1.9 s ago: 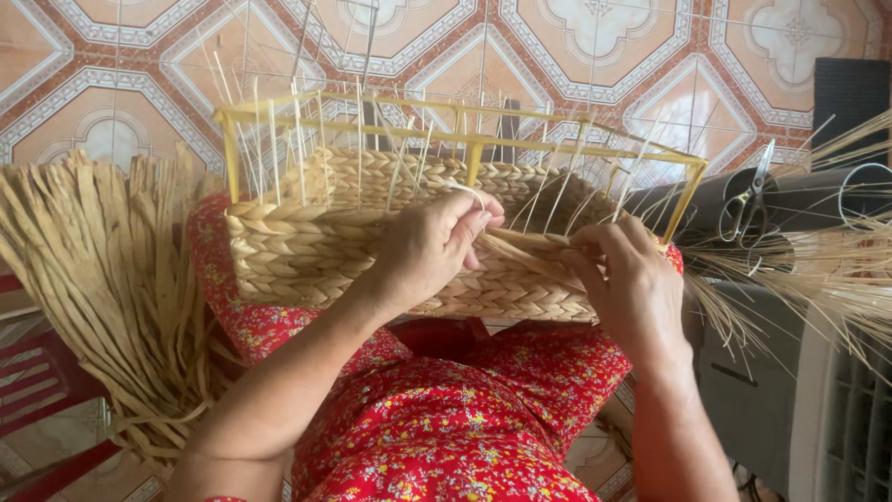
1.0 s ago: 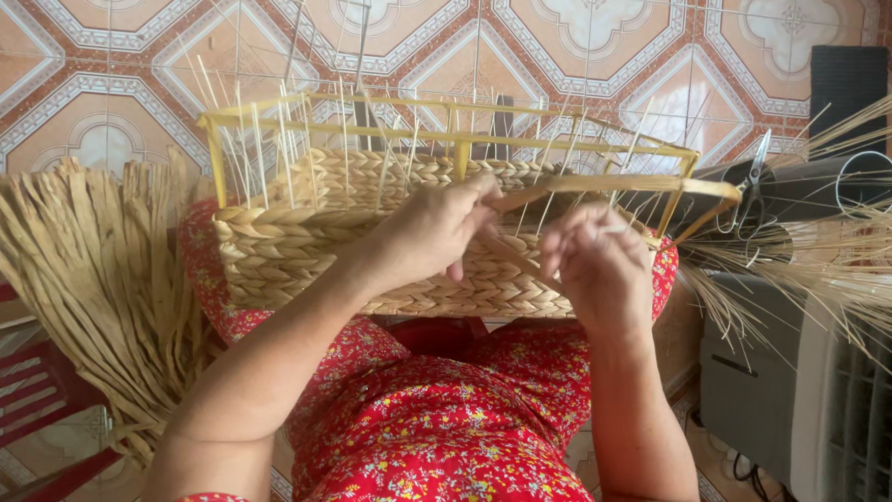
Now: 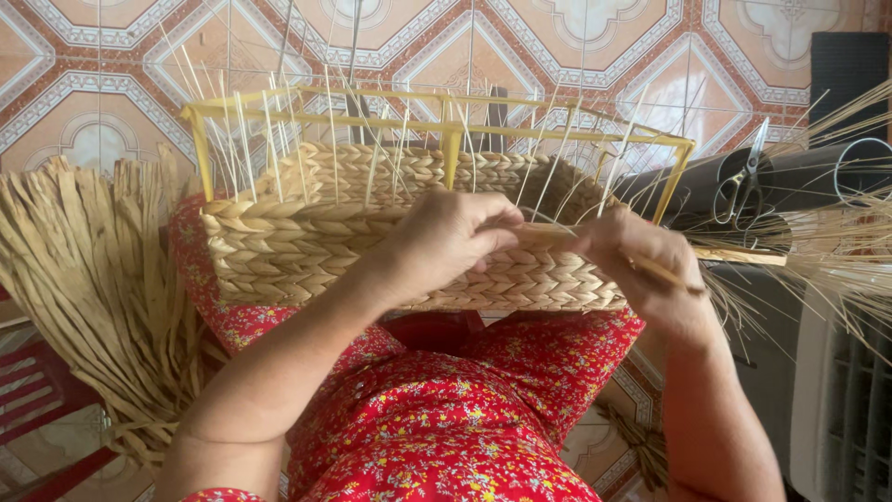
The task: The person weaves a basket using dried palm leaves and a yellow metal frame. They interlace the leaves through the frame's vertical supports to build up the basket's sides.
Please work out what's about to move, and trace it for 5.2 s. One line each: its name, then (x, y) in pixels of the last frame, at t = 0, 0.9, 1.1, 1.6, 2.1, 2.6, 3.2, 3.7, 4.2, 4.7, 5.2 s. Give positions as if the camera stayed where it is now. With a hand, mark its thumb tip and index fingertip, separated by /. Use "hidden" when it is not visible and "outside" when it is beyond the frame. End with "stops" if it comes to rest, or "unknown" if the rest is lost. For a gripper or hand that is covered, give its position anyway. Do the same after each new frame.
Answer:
dried palm leaf strip: (613, 244) (567, 250) (557, 245) (551, 297) (556, 282) (556, 282) (556, 282) (553, 270) (536, 263) (519, 256) hidden
long dried palm leaf strip: hidden hidden hidden hidden hidden hidden (775, 392) (529, 231) (647, 298) (643, 295) (679, 238)
left hand: (513, 235)/(520, 232) (527, 201)/(536, 205) (424, 202)/(434, 181) (85, 300)/(86, 292) (106, 282)/(87, 286) (301, 308)/(325, 292) (489, 250)/(490, 233) (509, 226)/(502, 227) (499, 259)/(495, 249) (520, 214)/(515, 202) (505, 211)/(517, 218)
right hand: (583, 253)/(566, 239) (586, 251)/(607, 240) (613, 254)/(622, 232) (614, 349)/(607, 332) (655, 315)/(660, 293) (554, 313)/(548, 250) (873, 343)/(876, 331) (552, 251)/(559, 231) (510, 247)/(515, 218) (540, 292)/(550, 271) (528, 226)/(540, 210)

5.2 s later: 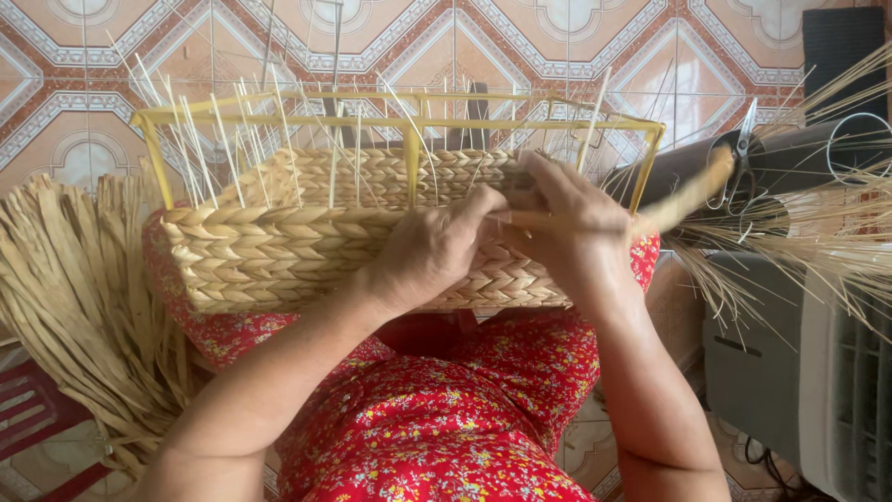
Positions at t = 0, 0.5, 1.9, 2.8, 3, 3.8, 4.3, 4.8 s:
long dried palm leaf strip: (655, 218) (562, 279) (675, 154) (576, 294) (551, 260) (620, 257) (598, 272) (566, 250)
left hand: (480, 202)/(493, 208) (512, 219)/(516, 223) (520, 211)/(526, 200) (519, 208)/(511, 194) (533, 200)/(528, 197) (532, 211)/(541, 217) (554, 221)/(560, 220) (530, 199)/(523, 194)
right hand: (501, 215)/(513, 198) (579, 243)/(593, 208) (586, 244)/(576, 236) (593, 252)/(614, 231) (566, 277)/(570, 264) (563, 211)/(576, 199) (607, 242)/(630, 203) (592, 262)/(623, 225)

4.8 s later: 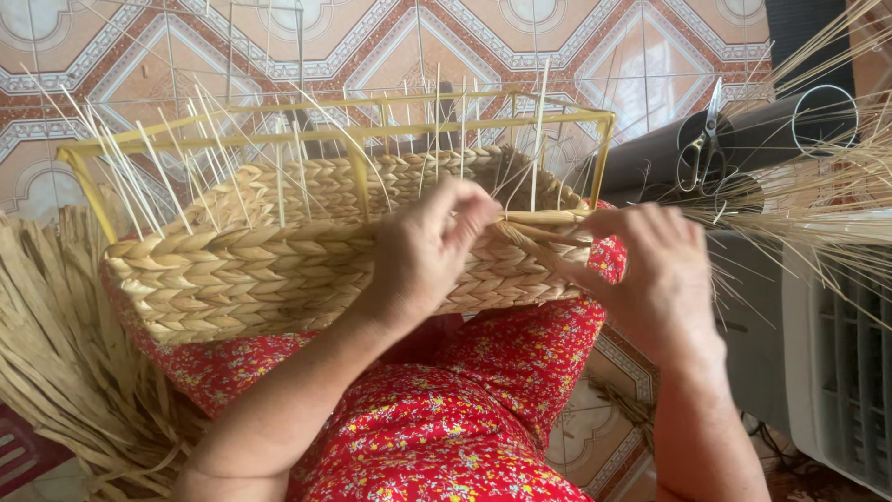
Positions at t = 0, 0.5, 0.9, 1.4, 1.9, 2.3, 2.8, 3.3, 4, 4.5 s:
long dried palm leaf strip: (537, 247) (659, 193) (677, 169) (581, 299) (592, 295) (610, 256) (657, 225) (643, 207) (709, 203) (722, 228)
left hand: (495, 198)/(487, 194) (530, 199)/(518, 209) (511, 215)/(531, 202) (552, 208)/(546, 208) (554, 195)/(553, 186) (548, 231)/(557, 206) (543, 203)/(544, 207) (562, 203)/(572, 198) (581, 219)/(580, 204) (596, 215)/(574, 205)
right hand: (564, 257)/(592, 218) (577, 235)/(573, 216) (595, 191)/(586, 183) (570, 244)/(601, 201) (586, 218)/(592, 211) (600, 241)/(599, 234) (584, 196)/(575, 186) (608, 215)/(617, 193) (599, 222)/(597, 208) (591, 175)/(598, 161)

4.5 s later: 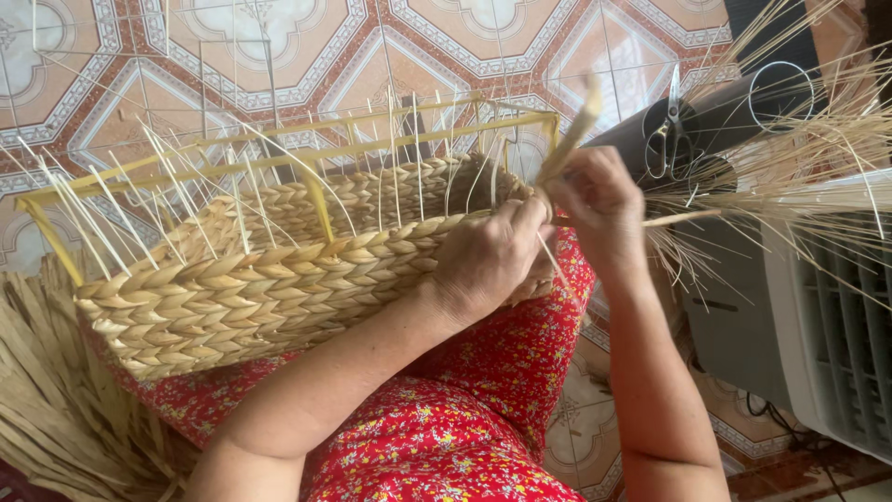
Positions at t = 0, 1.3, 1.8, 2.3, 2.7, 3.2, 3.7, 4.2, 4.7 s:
woven basket with yellow metal frame: (314, 237) (311, 240) (314, 238) (313, 240) (247, 343) (403, 307) (354, 390) (326, 425) (335, 378)
long dried palm leaf strip: (676, 218) (639, 196) (588, 188) (589, 203) (580, 196) (580, 196) (404, 475) (379, 501) outside
left hand: (555, 216)/(534, 207) (540, 213)/(547, 196) (534, 196)/(543, 188) (561, 156)/(563, 144) (274, 233)/(248, 308) outside (229, 463)/(209, 480) (226, 448)/(219, 452) (206, 444)/(223, 428)
right hand: (549, 175)/(555, 162) (712, 167)/(691, 157) (601, 187)/(593, 176) (618, 198)/(614, 181) (685, 187)/(618, 132) (550, 354)/(551, 331) (419, 500)/(403, 500) outside (335, 437)/(327, 438)

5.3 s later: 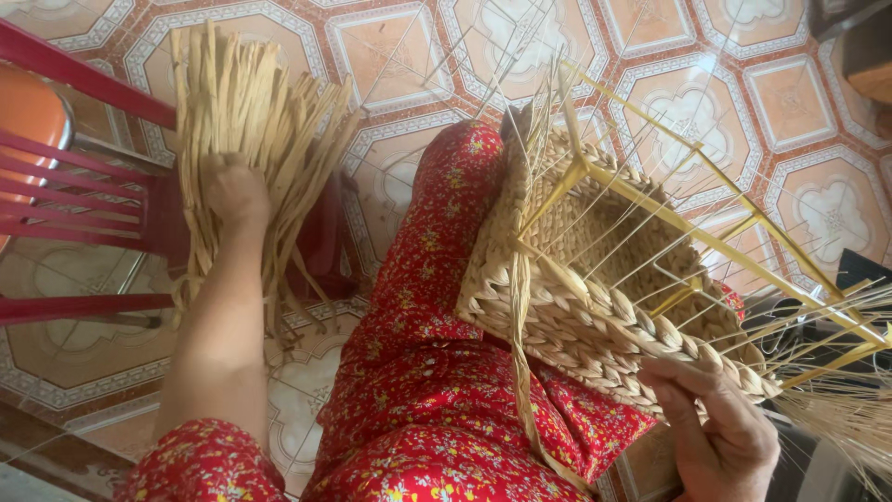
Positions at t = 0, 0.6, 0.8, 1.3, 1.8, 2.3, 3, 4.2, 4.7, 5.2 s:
woven basket with yellow metal frame: (627, 272) (640, 280) (657, 280) (673, 289) (667, 286) (659, 280) (658, 274) (651, 274) (658, 270) (660, 275)
long dried palm leaf strip: (523, 383) (523, 383) (523, 383) (523, 383) (528, 345) (527, 350) (572, 300) hidden hidden hidden
long pale dried palm leaf strip: hidden (208, 70) (228, 103) (718, 447) (641, 359) (554, 259) (591, 298) (580, 408) (643, 334) (809, 416)
left hand: (245, 165)/(235, 160) (222, 130)/(219, 117) (271, 193)/(299, 199) (523, 319)/(531, 296) (555, 262)/(558, 257) (530, 279)/(527, 278) (566, 270)/(568, 267) (568, 266)/(575, 269) (586, 285)/(580, 283) (581, 284)/(588, 295)
right hand: (659, 387)/(661, 365) (690, 399)/(700, 409) (654, 411)/(666, 367) (792, 474)/(790, 458) (729, 423)/(764, 426) (554, 279)/(569, 251) (616, 326)/(619, 305) (639, 336)/(647, 324) (630, 359)/(631, 314) (610, 314)/(628, 260)

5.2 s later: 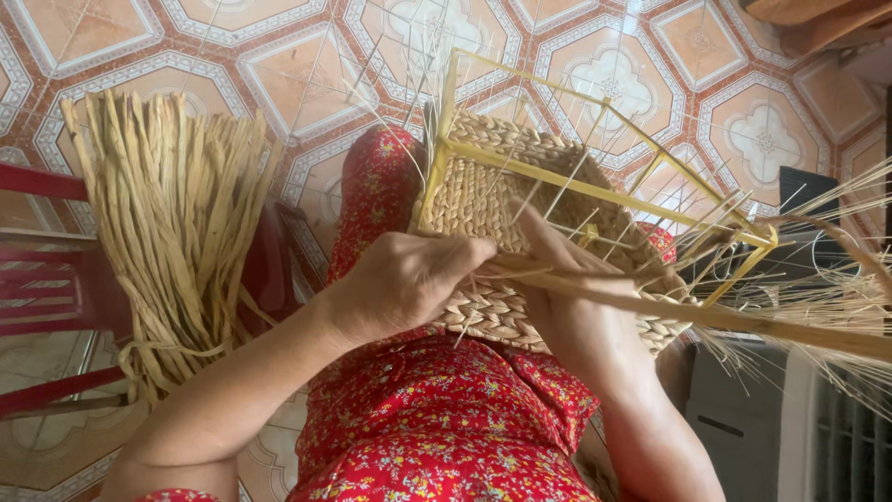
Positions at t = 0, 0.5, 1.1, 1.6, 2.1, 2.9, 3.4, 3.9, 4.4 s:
long pale dried palm leaf strip: (697, 315) (695, 363) (580, 272) (638, 319) (565, 375) (542, 375) (544, 345) (643, 376) (564, 355)
left hand: (480, 249)/(486, 257) (497, 243)/(509, 248) (507, 254)/(504, 237) (528, 275)/(519, 271) (504, 253)/(508, 246) (533, 258)/(529, 260) (536, 277)/(540, 262) (539, 271)/(545, 271) (546, 272)/(558, 273)
right hand: (521, 271)/(520, 217) (544, 314)/(573, 277) (510, 333)/(515, 315) (678, 375)/(707, 350) (540, 273)/(545, 263) (589, 311)/(580, 301) (529, 372)/(546, 316) (554, 289)/(552, 266) (578, 313)/(611, 284)

